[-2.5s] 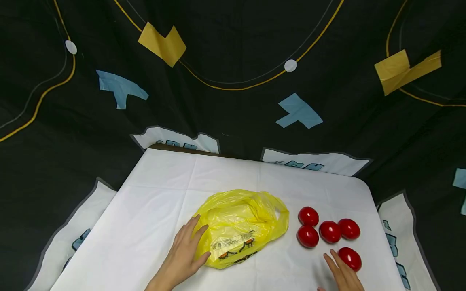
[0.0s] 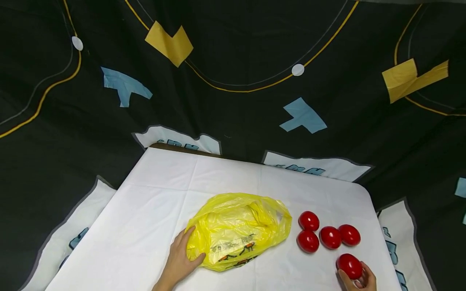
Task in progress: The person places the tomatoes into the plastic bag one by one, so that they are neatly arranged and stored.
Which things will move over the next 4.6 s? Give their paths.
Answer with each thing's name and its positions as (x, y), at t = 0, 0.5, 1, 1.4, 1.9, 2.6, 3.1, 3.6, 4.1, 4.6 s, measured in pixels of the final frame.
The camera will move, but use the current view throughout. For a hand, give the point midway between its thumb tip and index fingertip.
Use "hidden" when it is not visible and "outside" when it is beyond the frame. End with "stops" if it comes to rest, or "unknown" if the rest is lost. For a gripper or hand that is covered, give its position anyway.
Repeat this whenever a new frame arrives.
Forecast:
red tomato: (349, 266) (347, 262) (343, 257) (327, 246) (290, 239) (239, 242) (226, 242) (223, 244) stops

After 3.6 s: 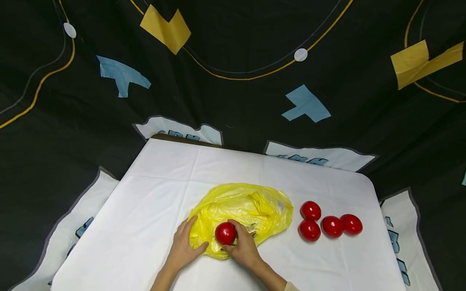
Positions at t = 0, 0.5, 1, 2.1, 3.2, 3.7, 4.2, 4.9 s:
red tomato: (309, 230) (309, 230) (309, 230) (309, 230) (309, 230) (309, 231) (305, 228) (275, 223)
right hand: (220, 232) (220, 232) (220, 231) (298, 229) (305, 229) (305, 231) (299, 227) (270, 223)

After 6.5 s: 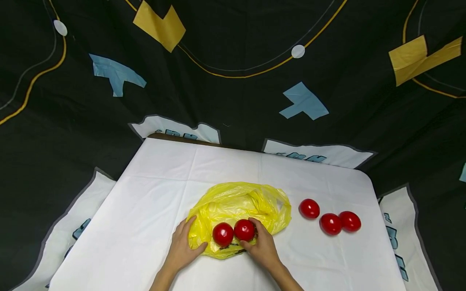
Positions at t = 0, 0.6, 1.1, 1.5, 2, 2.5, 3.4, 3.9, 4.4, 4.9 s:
right hand: (239, 229) (239, 230) (240, 230) (243, 229) (274, 224) (330, 228) (352, 225) (346, 223) (347, 222) (352, 224)

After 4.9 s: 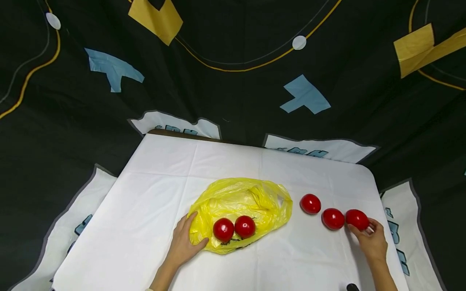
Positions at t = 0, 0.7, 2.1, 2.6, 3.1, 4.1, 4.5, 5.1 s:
red tomato: (357, 220) (342, 215) (266, 219) stops
right hand: (354, 220) (338, 215) (262, 219) (261, 220) (261, 220) (304, 221) (326, 221) (331, 219)

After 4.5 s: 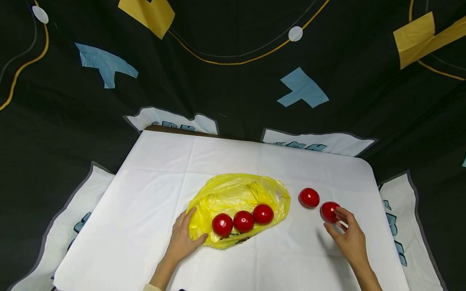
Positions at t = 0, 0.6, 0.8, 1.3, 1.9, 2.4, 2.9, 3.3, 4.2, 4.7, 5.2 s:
red tomato: (331, 212) (331, 212) (332, 213) (331, 212) (332, 212) (332, 213) (330, 209) (318, 203) (278, 199) (261, 201) (251, 202)
right hand: (324, 216) (330, 213) (329, 212) (328, 212) (327, 212) (327, 211) (324, 207) (312, 202) (270, 199) (253, 198) (243, 200)

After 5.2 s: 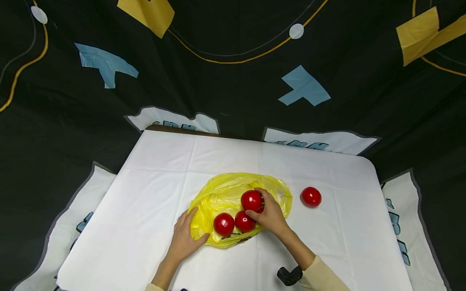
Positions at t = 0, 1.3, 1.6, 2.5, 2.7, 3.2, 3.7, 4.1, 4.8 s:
red tomato: (252, 201) (236, 200) (234, 201) (232, 201) stops
right hand: (245, 199) (230, 198) (228, 199) (226, 199) (225, 200) (225, 201) (232, 197) (246, 196) (303, 200)

